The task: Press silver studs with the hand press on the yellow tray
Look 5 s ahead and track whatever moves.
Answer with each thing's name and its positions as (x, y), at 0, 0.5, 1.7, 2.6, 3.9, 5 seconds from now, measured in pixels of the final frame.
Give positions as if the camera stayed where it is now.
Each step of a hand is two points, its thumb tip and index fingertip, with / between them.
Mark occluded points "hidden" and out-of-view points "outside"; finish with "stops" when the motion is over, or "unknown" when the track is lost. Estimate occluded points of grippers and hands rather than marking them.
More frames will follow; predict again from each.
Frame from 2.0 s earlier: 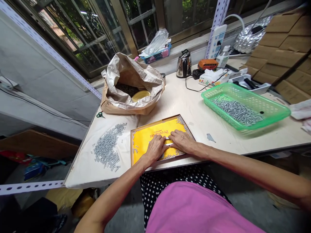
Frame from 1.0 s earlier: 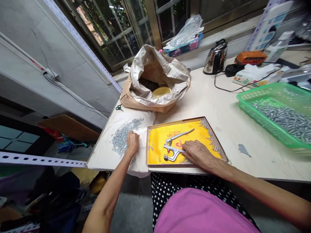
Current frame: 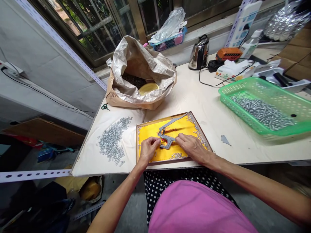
silver hand press pliers: (168, 136) (168, 136) (174, 140) (173, 138) (165, 141) (164, 133)
left hand: (161, 140)/(161, 142) (162, 142)/(161, 146) (176, 144)/(176, 133) (175, 140)/(174, 138) (125, 130)/(126, 131) (124, 134)/(126, 137)
right hand: (178, 142)/(177, 144) (179, 140)/(177, 143) (176, 142)/(172, 129) (175, 140)/(176, 134) (178, 127)/(177, 129) (173, 137)/(173, 139)

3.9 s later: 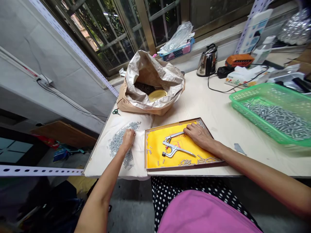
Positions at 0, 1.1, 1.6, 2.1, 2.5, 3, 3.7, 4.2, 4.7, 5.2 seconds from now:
silver hand press pliers: (174, 146) (173, 138) stops
left hand: (134, 134)/(135, 135) (133, 137)/(135, 140) (134, 134)/(135, 135) (141, 135)/(143, 137) (141, 135)/(142, 135) (144, 132)/(147, 130) (145, 136)/(147, 137) (145, 143)/(147, 143) (152, 145)/(154, 145) (160, 147)/(161, 148)
right hand: (187, 133)/(186, 134) (183, 142)/(182, 145) (185, 142)/(184, 143) (185, 142)/(183, 144) (184, 143)/(184, 144) (185, 143)/(185, 145) (184, 143)/(186, 145) (184, 144)/(186, 145) (185, 143)/(185, 146) (184, 142)/(183, 145)

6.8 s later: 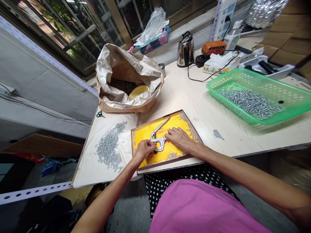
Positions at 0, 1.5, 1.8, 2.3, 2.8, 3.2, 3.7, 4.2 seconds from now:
silver hand press pliers: (160, 137) (160, 140) (160, 140) (160, 140) (160, 140) (167, 138) (167, 137) (163, 136)
left hand: (154, 148)/(153, 148) (158, 151)/(154, 156) (158, 151)/(154, 156) (160, 150)/(154, 157) (159, 148)/(156, 145) (168, 142)/(168, 132) (168, 138)/(166, 130) (132, 137)/(133, 138)
right hand: (169, 139)/(167, 140) (168, 145)/(163, 133) (167, 142)/(158, 126) (167, 141)/(163, 129) (167, 142)/(167, 132) (171, 140)/(168, 133) (169, 136)/(166, 133) (177, 137)/(173, 139)

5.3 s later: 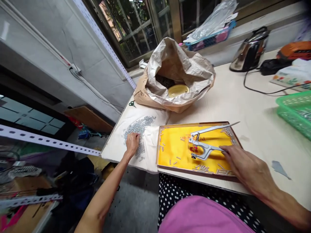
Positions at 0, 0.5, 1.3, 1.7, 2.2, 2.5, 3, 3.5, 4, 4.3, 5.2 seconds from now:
silver hand press pliers: (205, 143) (204, 145) (203, 146) (203, 146) (201, 146) (201, 148) (198, 149) (199, 149) (202, 150) (201, 151) (201, 145)
left hand: (139, 135)/(140, 136) (152, 133)/(153, 135) (193, 151)/(191, 153) (195, 151)/(191, 152) (192, 153)/(190, 157) (192, 155)/(190, 159) (191, 158)/(190, 162) (192, 159)/(189, 162) (192, 158)/(189, 162) (191, 157)/(188, 161) (200, 147)/(201, 146)
right hand: (225, 154)/(221, 151) (223, 155)/(216, 152) (220, 154)/(215, 152) (220, 155)/(215, 155) (219, 154)/(214, 156) (211, 147)/(210, 147) (210, 135)/(208, 136) (212, 135)/(210, 138) (211, 158)/(209, 139) (213, 159)/(209, 141) (209, 146)/(206, 146)

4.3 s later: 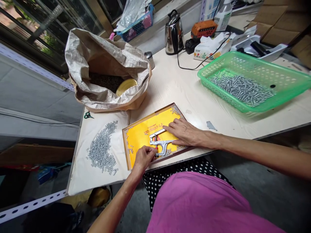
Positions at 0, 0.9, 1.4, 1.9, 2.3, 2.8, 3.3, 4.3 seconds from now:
silver hand press pliers: (162, 140) (160, 135) (158, 141) (160, 125) (160, 125) (159, 136) stops
left hand: (156, 149)/(155, 153) (159, 137)/(160, 136) (156, 136)/(157, 132) (145, 129)/(146, 126) (144, 147)/(144, 150) (111, 154)/(110, 159) (112, 158)/(113, 157) (141, 143)/(143, 145)
right hand: (172, 142)/(164, 128) (166, 132)/(164, 133) (167, 142)/(163, 135) (173, 130)/(175, 131) (175, 130)/(175, 131) (170, 138)/(173, 139) (169, 138)/(172, 139) (168, 137)/(170, 137)

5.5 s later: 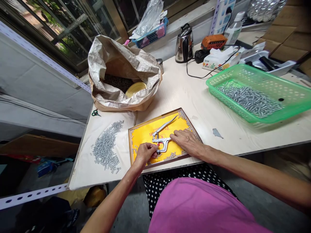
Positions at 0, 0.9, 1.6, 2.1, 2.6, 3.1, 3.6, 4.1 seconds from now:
left hand: (159, 146)/(157, 150) (162, 150)/(156, 156) (160, 152)/(155, 159) (162, 148)/(158, 140) (164, 140)/(163, 137) (165, 141)/(166, 140) (126, 141)/(129, 140) (113, 146)/(116, 149)
right hand: (175, 139)/(173, 141) (169, 127)/(167, 126) (172, 144)/(165, 126) (171, 144)/(165, 131) (169, 136)/(168, 136) (167, 130)/(169, 127) (169, 124)/(173, 125) (171, 125)/(175, 126)

